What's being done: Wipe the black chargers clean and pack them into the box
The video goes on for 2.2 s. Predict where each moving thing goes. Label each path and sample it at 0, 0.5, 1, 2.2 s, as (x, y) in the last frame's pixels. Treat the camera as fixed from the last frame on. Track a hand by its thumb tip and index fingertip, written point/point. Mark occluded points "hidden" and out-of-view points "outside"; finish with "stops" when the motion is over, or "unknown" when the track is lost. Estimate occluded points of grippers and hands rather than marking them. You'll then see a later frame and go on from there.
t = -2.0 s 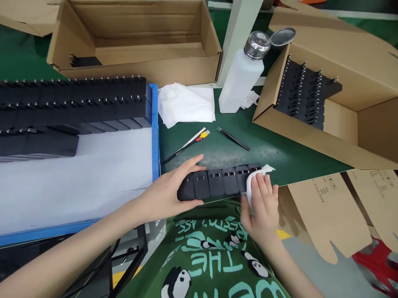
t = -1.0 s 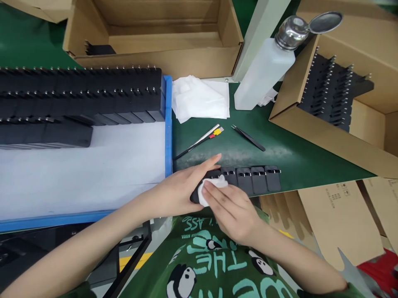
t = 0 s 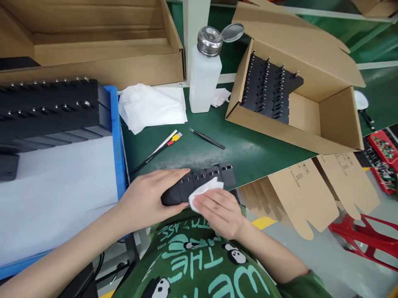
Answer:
white wiping cloth: (204, 192) (217, 183) (239, 119) (154, 178)
bunch of three black chargers: (181, 190) (181, 190) (162, 187) hidden
left hand: (184, 197)/(190, 172) (186, 195)/(189, 171) (214, 234)/(230, 213) (207, 221)/(230, 192)
right hand: (209, 211)/(195, 205) (216, 204)/(202, 191) (222, 155)/(194, 147) (183, 179)/(147, 193)

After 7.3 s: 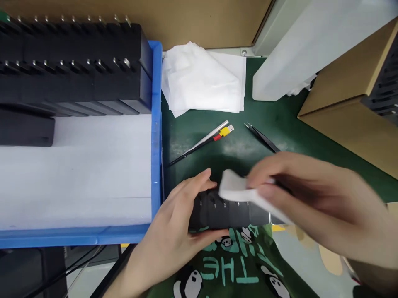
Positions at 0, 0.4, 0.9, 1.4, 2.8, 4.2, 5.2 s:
white wiping cloth: hidden (226, 191) (233, 191) (231, 210) (236, 211) hidden (300, 239)
bunch of three black chargers: (208, 211) (216, 207) (215, 207) (217, 206) (217, 208) (223, 212) (221, 212)
left hand: (220, 226)/(208, 169) (223, 220)/(207, 162) (221, 222)/(205, 162) (220, 219)/(205, 162) (218, 216)/(205, 163) (203, 229)/(189, 174) (239, 229)/(237, 183)

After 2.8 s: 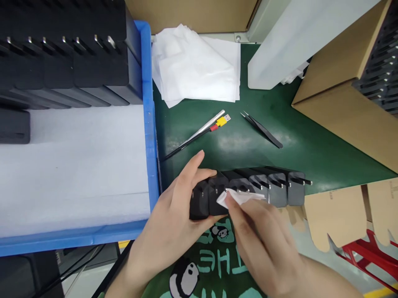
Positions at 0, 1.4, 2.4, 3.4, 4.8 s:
white wiping cloth: (236, 198) hidden (299, 218) (274, 234) hidden
bunch of three black chargers: (218, 196) (225, 199) (222, 200) (224, 198) (226, 202)
left hand: (218, 205)/(204, 152) (205, 218)/(188, 162) (240, 216)/(236, 170) (232, 207)/(234, 174) (233, 220)/(236, 169)

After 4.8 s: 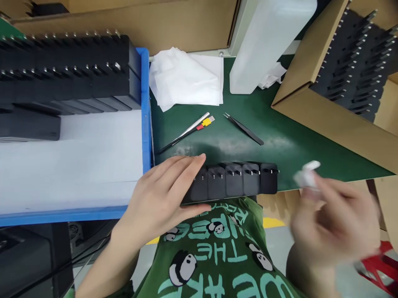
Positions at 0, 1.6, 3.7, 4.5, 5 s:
white wiping cloth: hidden (201, 173) (152, 281) (158, 245) (175, 235)
bunch of three black chargers: (200, 185) (159, 209) (135, 201) (140, 216) (135, 200)
left hand: (210, 203)/(207, 157) (111, 165)/(168, 172) (55, 169)/(137, 167) (73, 196)/(148, 168) (92, 195)/(123, 175)

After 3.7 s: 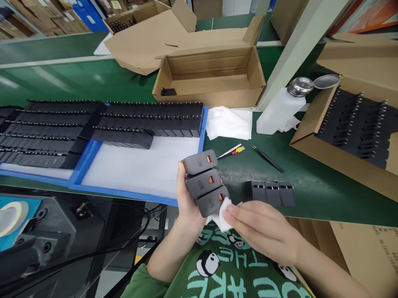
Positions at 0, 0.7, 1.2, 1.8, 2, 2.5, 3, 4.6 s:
white wiping cloth: (221, 216) (230, 192) (235, 191) (318, 182) (312, 179) (302, 174) stops
bunch of three black chargers: (206, 183) (214, 187) (211, 179) (231, 174) (212, 170) (233, 192) (242, 203) (249, 203)
left hand: (179, 159)/(208, 166) (198, 168)/(215, 167) (201, 170)/(204, 168) (239, 179)/(227, 163) (212, 155)/(212, 154) (214, 155)/(240, 166) (222, 159)/(239, 170) (230, 162)/(244, 172)
right hand: (247, 221)/(228, 214) (220, 183)/(230, 190) (231, 178)/(250, 188) (331, 183)/(338, 190) (277, 163)/(275, 154) (367, 196)/outside (287, 231)/(313, 235) (289, 222)/(315, 216)

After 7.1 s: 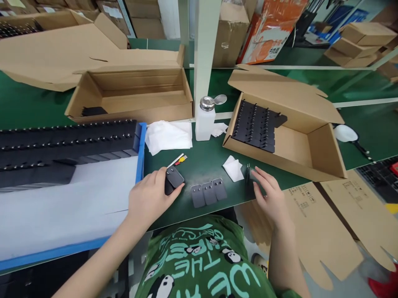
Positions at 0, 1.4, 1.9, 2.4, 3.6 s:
bunch of three black chargers: (172, 179) (288, 127) (292, 123) (295, 128) (296, 122)
bunch of three black chargers: (209, 193) (209, 193) (209, 193) (209, 193) (164, 214)
left hand: (180, 183)/(166, 171) (202, 178)/(194, 151) unknown
right hand: (256, 184)/(251, 171) (281, 128)/(280, 124) (280, 121)/(281, 119) (294, 112)/(297, 107) (205, 229)/(193, 215)

